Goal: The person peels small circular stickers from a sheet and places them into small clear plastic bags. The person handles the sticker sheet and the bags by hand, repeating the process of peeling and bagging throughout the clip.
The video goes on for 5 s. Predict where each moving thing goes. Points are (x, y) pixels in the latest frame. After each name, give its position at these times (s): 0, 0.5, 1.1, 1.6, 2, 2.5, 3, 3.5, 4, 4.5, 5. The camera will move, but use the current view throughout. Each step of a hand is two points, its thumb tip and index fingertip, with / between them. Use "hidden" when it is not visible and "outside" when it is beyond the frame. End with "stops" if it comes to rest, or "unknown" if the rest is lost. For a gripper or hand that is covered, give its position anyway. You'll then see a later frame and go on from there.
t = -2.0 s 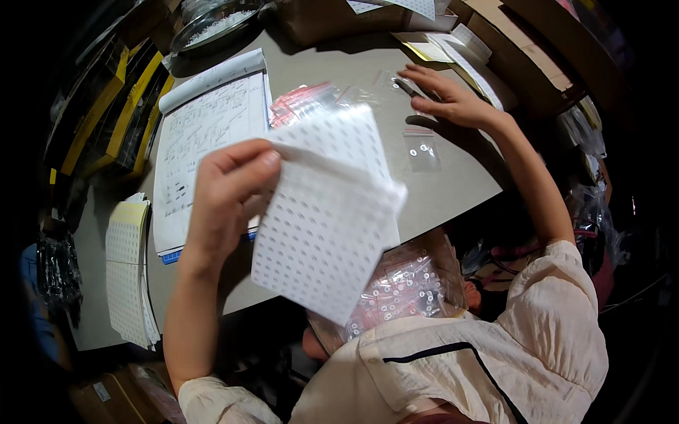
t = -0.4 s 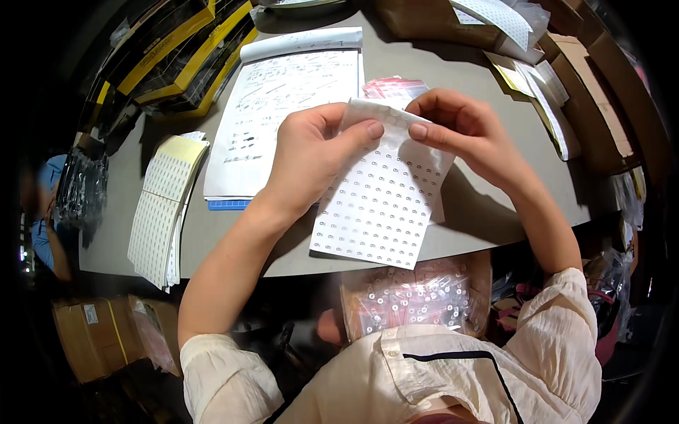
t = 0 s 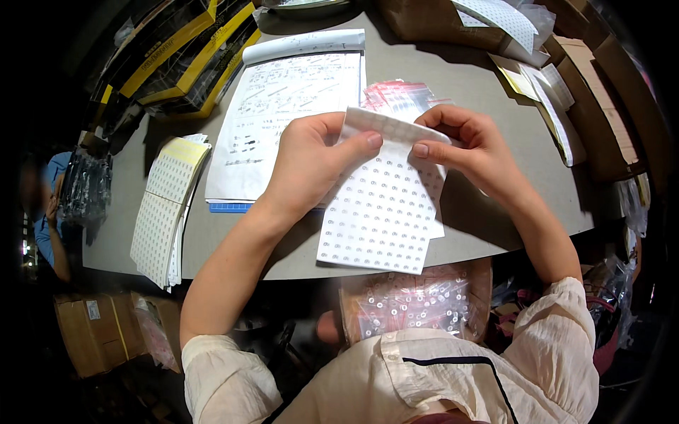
partly used white sticker sheet: (382, 196) (383, 212) (377, 204) (373, 212) (371, 215) (377, 217) (376, 217) (377, 218) (377, 217) (377, 220) (376, 211)
left hand: (378, 144)/(376, 133) (380, 139)/(382, 136) (376, 143)/(372, 142) (374, 146)/(373, 147) (376, 146)/(372, 147) (381, 150)/(377, 150) (384, 150)/(379, 152) (386, 151)/(381, 152) (384, 149)/(380, 150) (385, 153)/(381, 152) (381, 147)/(380, 144)
right hand: (419, 150)/(416, 142) (420, 155)/(416, 145) (426, 147)/(432, 135) (429, 163)/(421, 146) (439, 167)/(431, 155) (447, 112)/(452, 118) (463, 111)/(480, 108) (440, 98)/(441, 88) (447, 97)/(437, 85) (446, 90)/(438, 74) (450, 152)/(451, 141)

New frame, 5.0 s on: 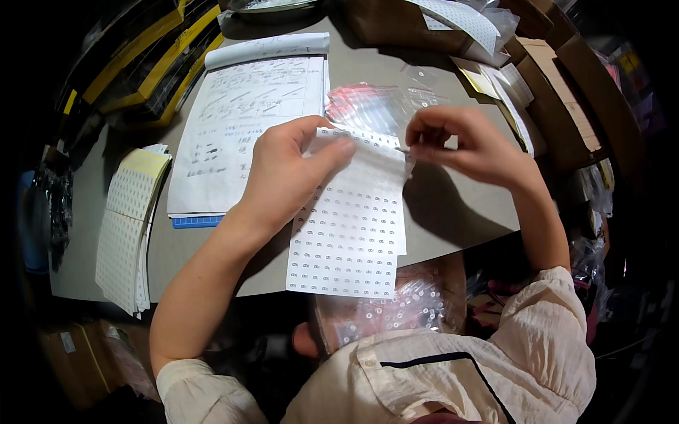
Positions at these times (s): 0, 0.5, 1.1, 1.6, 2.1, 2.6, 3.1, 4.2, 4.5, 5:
partly used white sticker sheet: (346, 215) (346, 220) (355, 235) (354, 234) (355, 234) (372, 230) (371, 232) (359, 240) (361, 237) (373, 238)
left hand: (350, 149)/(347, 146) (346, 151)/(343, 150) (359, 168)/(361, 158) (355, 166)/(355, 159) (353, 165)/(351, 156) (362, 164)/(361, 155) (361, 160)/(359, 166) (363, 170)/(356, 173) (362, 165)/(357, 170) (361, 162)/(357, 170)
right hand: (418, 151)/(418, 141) (411, 105)/(414, 100) (411, 123)/(413, 114) (399, 170)/(392, 155) (401, 105)/(407, 106) (392, 99)/(392, 90) (413, 112)/(423, 104) (408, 100)/(419, 100) (408, 93)/(414, 92) (408, 101)/(421, 95)

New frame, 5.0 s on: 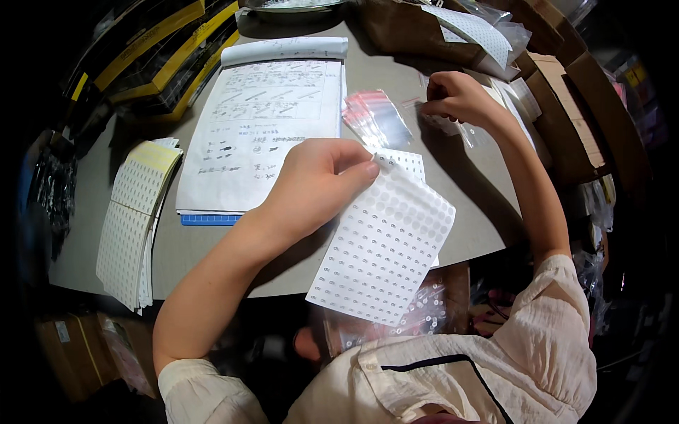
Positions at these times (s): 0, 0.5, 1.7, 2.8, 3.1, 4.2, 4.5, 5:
partly used white sticker sheet: (382, 244) (379, 240) (374, 243) (378, 254) (379, 241) (364, 246) (366, 249) (363, 253)
white numbered sticker sheet: (403, 170) hidden (402, 175) (413, 182) (394, 161) (397, 177) stops
left hand: (374, 169)/(368, 176) (371, 162)/(359, 173) (371, 167)/(361, 178) (381, 191)/(379, 184) (370, 173)/(371, 168) (357, 173)/(366, 161) (362, 176)/(371, 165) (364, 180)/(369, 169)
right hand: (420, 110)/(432, 104) (388, 158)/(388, 142) (429, 121)/(440, 118) (414, 144)/(408, 164) (418, 168)/(406, 148) (420, 169)/(420, 161) (422, 169)/(425, 158) (427, 166)/(427, 154)

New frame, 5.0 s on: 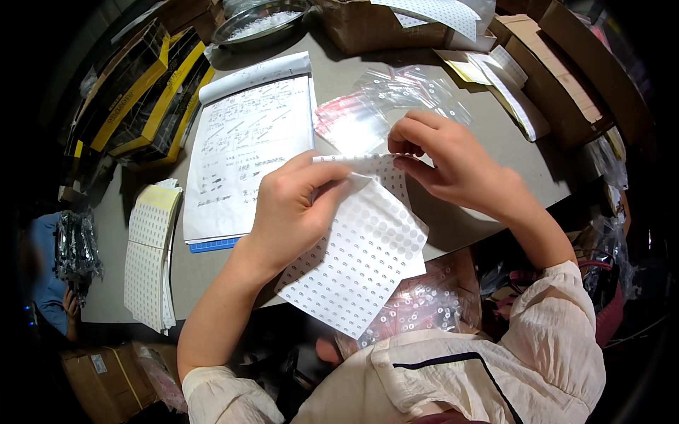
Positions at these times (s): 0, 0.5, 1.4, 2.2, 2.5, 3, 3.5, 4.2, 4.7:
partly used white sticker sheet: (352, 257) (352, 254) (358, 255) (364, 249) (366, 220) (348, 195) (365, 244) (363, 262) (362, 259)
white numbered sticker sheet: (377, 180) (375, 184) (378, 184) (381, 176) (369, 134) (337, 103) (381, 165) (377, 195) (383, 188)
small clear zip bag with washers: (450, 107) (452, 117) (445, 209) (445, 209) (445, 209) (445, 209) hidden hidden hidden
small clear zip bag with washers: hidden hidden (438, 102) (447, 129) (451, 165) (447, 186) hidden hidden hidden
left hand: (341, 187)/(345, 175) (338, 184)/(336, 179) (343, 184)/(342, 183) (340, 176)/(340, 176) (307, 149)/(310, 142) (272, 132)/(274, 120) (313, 167)/(319, 156) (347, 197)/(351, 186) (348, 188)/(348, 183)
right hand: (405, 160)/(400, 148) (446, 120)/(448, 120) (447, 120)/(449, 114) (454, 138)/(467, 117) (462, 176)/(461, 137) (457, 223)/(453, 153) (484, 292)/(457, 263) (399, 182)/(397, 170) (440, 97)/(446, 95)

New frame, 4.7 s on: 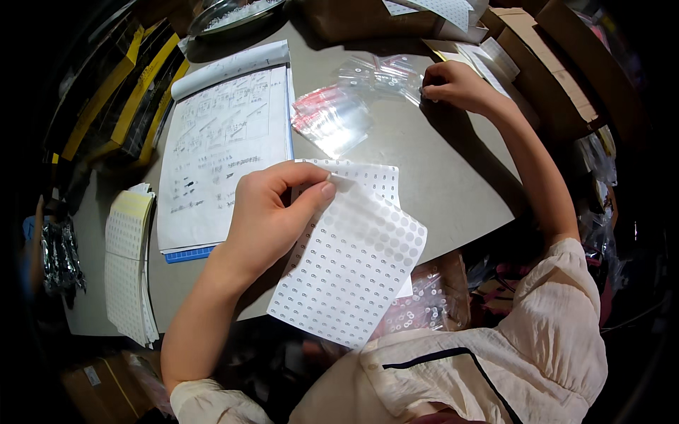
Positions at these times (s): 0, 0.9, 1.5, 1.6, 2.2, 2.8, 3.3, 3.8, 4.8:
partly used white sticker sheet: (346, 265) (347, 270) (349, 264) (348, 263) (356, 249) (358, 255) (353, 253) (354, 243) (352, 269)
white numbered sticker sheet: (366, 189) (368, 190) (369, 184) (369, 183) (375, 170) (373, 182) (368, 176) (366, 168) (352, 194)
small clear zip bag with washers: (416, 90) (445, 153) (445, 153) (445, 153) hidden hidden hidden hidden hidden
small clear zip bag with washers: hidden hidden hidden hidden (392, 90) (392, 90) (384, 71) (431, 109) hidden
left hand: (328, 190)/(328, 184) (330, 195)/(328, 189) (329, 191)/(329, 185) (329, 191)/(328, 184) (313, 181)/(318, 167) (329, 190)/(332, 183) (326, 179)/(329, 181) (320, 175)/(324, 175) (334, 199)/(335, 187)
right hand: (427, 88)/(433, 86) (421, 112)/(410, 99) (410, 107)/(419, 90) (412, 104)/(424, 87) (436, 268)/(415, 249) (418, 177)/(425, 162) (394, 82)/(395, 75) (428, 121)/(427, 91) (377, 174)/(366, 164)

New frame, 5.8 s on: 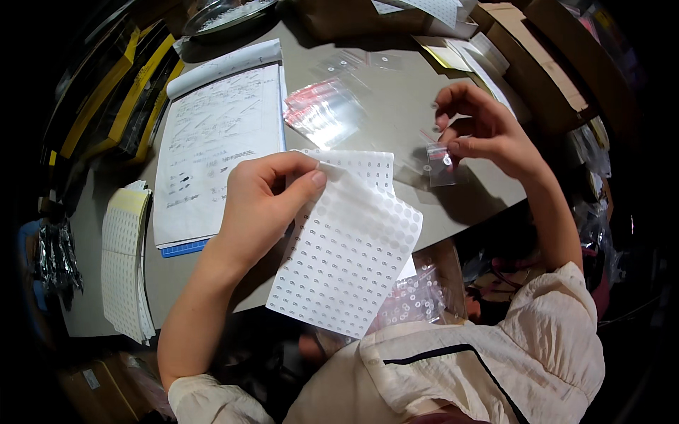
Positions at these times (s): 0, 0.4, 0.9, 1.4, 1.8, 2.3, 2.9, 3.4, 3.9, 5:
partly used white sticker sheet: (344, 254) (346, 258) (346, 257) (347, 253) (346, 253) (350, 234) (335, 276) (334, 280) (346, 270) (349, 264)
white numbered sticker sheet: (361, 175) (368, 180) (368, 179) (369, 175) (369, 176) (366, 153) (382, 207) (380, 215) (378, 194) (379, 186)
small clear zip bag with washers: (440, 162) (428, 157) (423, 145) (428, 138) (424, 141) (433, 166) hidden hidden hidden hidden
small clear zip bag with washers: (384, 61) (384, 61) (384, 61) (384, 61) (384, 61) (384, 61) (384, 61) (384, 61) (388, 58) (385, 78)
left hand: (321, 178)/(321, 179) (323, 179)/(323, 181) (326, 182)/(324, 185) (326, 180)/(324, 182) (325, 179)/(323, 181) (311, 162)/(313, 159) (334, 204)/(340, 194) (339, 214)/(341, 203) (338, 197)/(338, 198) (338, 195)/(339, 192)
right hand: (454, 146)/(437, 107) (450, 149)/(439, 119) (429, 137)/(418, 114) (444, 125)/(444, 110) (423, 144)/(430, 129) (441, 195)/(428, 149) (357, 167)/(356, 143) (349, 178)/(336, 156) (382, 47)/(381, 44) (382, 76)/(400, 67)

